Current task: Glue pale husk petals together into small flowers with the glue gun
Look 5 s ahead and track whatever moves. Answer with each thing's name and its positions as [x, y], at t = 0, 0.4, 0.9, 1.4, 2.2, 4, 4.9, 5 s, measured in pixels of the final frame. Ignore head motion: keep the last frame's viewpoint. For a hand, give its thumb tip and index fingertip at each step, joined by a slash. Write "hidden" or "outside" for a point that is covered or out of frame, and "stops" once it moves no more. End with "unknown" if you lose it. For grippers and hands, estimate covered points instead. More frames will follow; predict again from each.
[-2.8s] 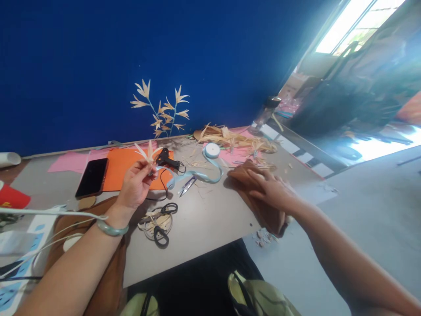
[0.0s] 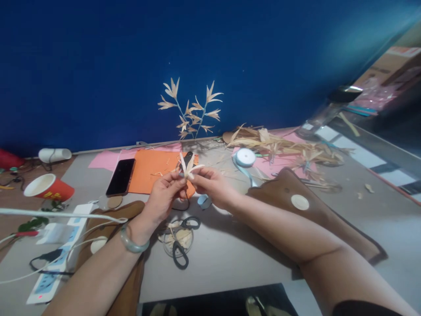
pale husk flower: [187, 171] [187, 171] [185, 171] [184, 169] [170, 162] [162, 156] stops
black glue gun: [189, 158] [189, 158] [189, 158] [189, 158] [189, 158] [219, 153] [191, 171] [191, 171]
light blue ribbon strip: [203, 200] [202, 200] [202, 201] [201, 201] [191, 186] [184, 176] [189, 194] [189, 194]
left hand: [187, 178]/[185, 179] [186, 178]/[185, 176] [185, 176]/[184, 182] [185, 176]/[184, 178] [173, 170]/[171, 175] [165, 167]/[165, 168] [166, 166]/[168, 168] [167, 166]/[169, 168]
right hand: [188, 176]/[189, 179] [187, 176]/[187, 177] [186, 177]/[186, 177] [185, 176]/[185, 178] [202, 167]/[204, 165] [201, 174]/[201, 175] [190, 180]/[190, 180] [189, 182]/[189, 181]

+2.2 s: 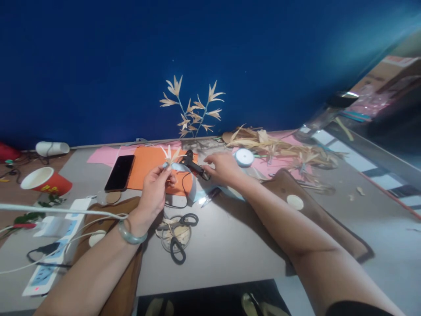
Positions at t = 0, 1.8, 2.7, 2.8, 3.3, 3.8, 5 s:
pale husk flower: [171, 159] [163, 153] stops
black glue gun: [191, 163] [217, 151] [189, 168] stops
light blue ribbon strip: [191, 183] [184, 173] [189, 190] stops
left hand: [174, 167]/[172, 172] [166, 164]/[166, 165] [167, 163]/[168, 165] stops
right hand: [202, 166]/[203, 163] [202, 171]/[201, 172] [190, 177]/[190, 177] stops

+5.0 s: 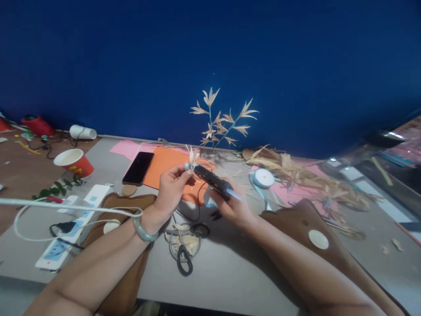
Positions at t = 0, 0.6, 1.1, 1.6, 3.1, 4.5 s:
pale husk flower: [191, 159] [192, 160] [187, 156] [215, 176] [211, 173] [216, 179]
black glue gun: [213, 180] [213, 180] [238, 159] hidden [209, 169] [209, 169]
light blue ribbon strip: [210, 202] [210, 202] [207, 187] [225, 202] [218, 206] [215, 209]
left hand: [193, 170]/[194, 171] [193, 170]/[194, 171] [192, 169]/[189, 169] [211, 189]/[210, 190] [209, 183]/[205, 178] [211, 185]/[210, 183]
right hand: [211, 190]/[211, 185] [211, 190]/[211, 185] [233, 168]/[233, 160] unknown

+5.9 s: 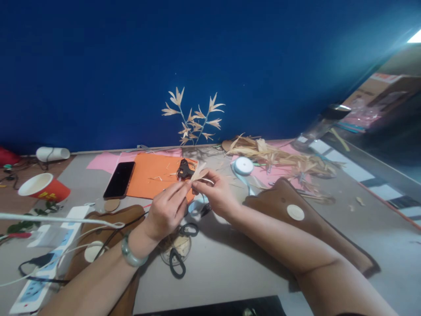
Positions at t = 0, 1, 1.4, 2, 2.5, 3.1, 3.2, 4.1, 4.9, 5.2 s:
pale husk flower: [197, 175] [198, 176] [193, 181] [192, 181] [189, 180] [188, 184] [188, 184] [190, 186] [188, 189] [188, 192]
light blue ribbon strip: [196, 206] [199, 206] [199, 206] [200, 206] [201, 206] [206, 207] [206, 208] [206, 209] hidden hidden
left hand: [183, 198]/[193, 181] [183, 194]/[188, 183] [190, 187]/[189, 188] [192, 187]/[188, 190] [189, 184]/[186, 188] [187, 190]/[190, 195] [187, 189]/[189, 195] [191, 192]/[186, 194] [183, 200]/[181, 196] [182, 201]/[182, 197]
right hand: [191, 183]/[198, 181] [193, 184]/[199, 181] [189, 188]/[195, 183] [190, 188]/[191, 171] [191, 188]/[193, 189] [193, 190]/[194, 190] [193, 194]/[193, 190] [192, 194]/[192, 195] [194, 197]/[193, 202] [197, 201]/[195, 208]

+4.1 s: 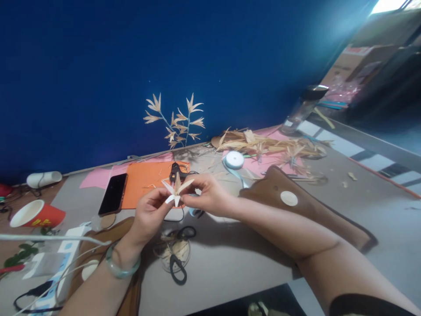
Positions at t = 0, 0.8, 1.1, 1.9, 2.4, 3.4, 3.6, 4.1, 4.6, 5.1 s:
left hand: [177, 197]/[174, 200] [172, 205]/[170, 202] [171, 207]/[171, 203] [172, 205]/[169, 201] [171, 200]/[170, 196] [174, 202]/[172, 200] [175, 205]/[172, 203] [172, 207]/[174, 201] [174, 207]/[175, 198] [174, 199]/[170, 201]
right hand: [177, 199]/[179, 200] [179, 202]/[179, 207] [181, 206]/[180, 213] [181, 207]/[180, 213] [176, 197]/[176, 198] [178, 196]/[180, 200] [179, 199]/[182, 203] [179, 200]/[180, 205] [180, 194]/[179, 198] [178, 200]/[179, 202]

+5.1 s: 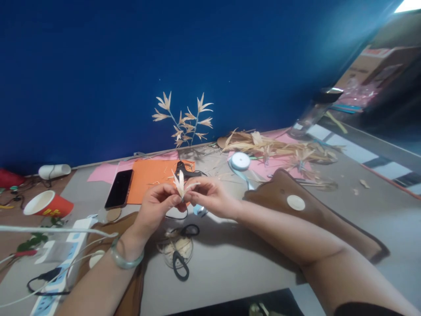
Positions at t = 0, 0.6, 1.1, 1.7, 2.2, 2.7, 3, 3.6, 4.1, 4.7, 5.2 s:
pale husk flower: [182, 189] [180, 189] [181, 181] [177, 180] [175, 189] [192, 204] [195, 203] [185, 192] [177, 181] stops
light blue ribbon strip: [198, 210] [198, 210] [195, 211] [194, 207] [201, 201] [197, 221] [194, 218] [196, 210] [192, 206] [195, 210] [193, 209]
left hand: [181, 196]/[176, 199] [182, 194]/[178, 196] [184, 187]/[183, 187] [180, 186]/[180, 190] [173, 195]/[174, 194] [187, 208]/[193, 206] [187, 206]/[193, 204] [182, 199]/[185, 200] [179, 188]/[179, 190] [184, 187]/[181, 194] [183, 188]/[180, 192]
right hand: [186, 198]/[186, 200] [184, 194]/[188, 193] [182, 188]/[186, 190] [182, 191]/[181, 192] [187, 200]/[189, 202] [194, 199]/[189, 194] [192, 192]/[199, 195] [194, 186]/[196, 191] [187, 186]/[185, 184] [184, 190]/[186, 195] [182, 191]/[185, 194]

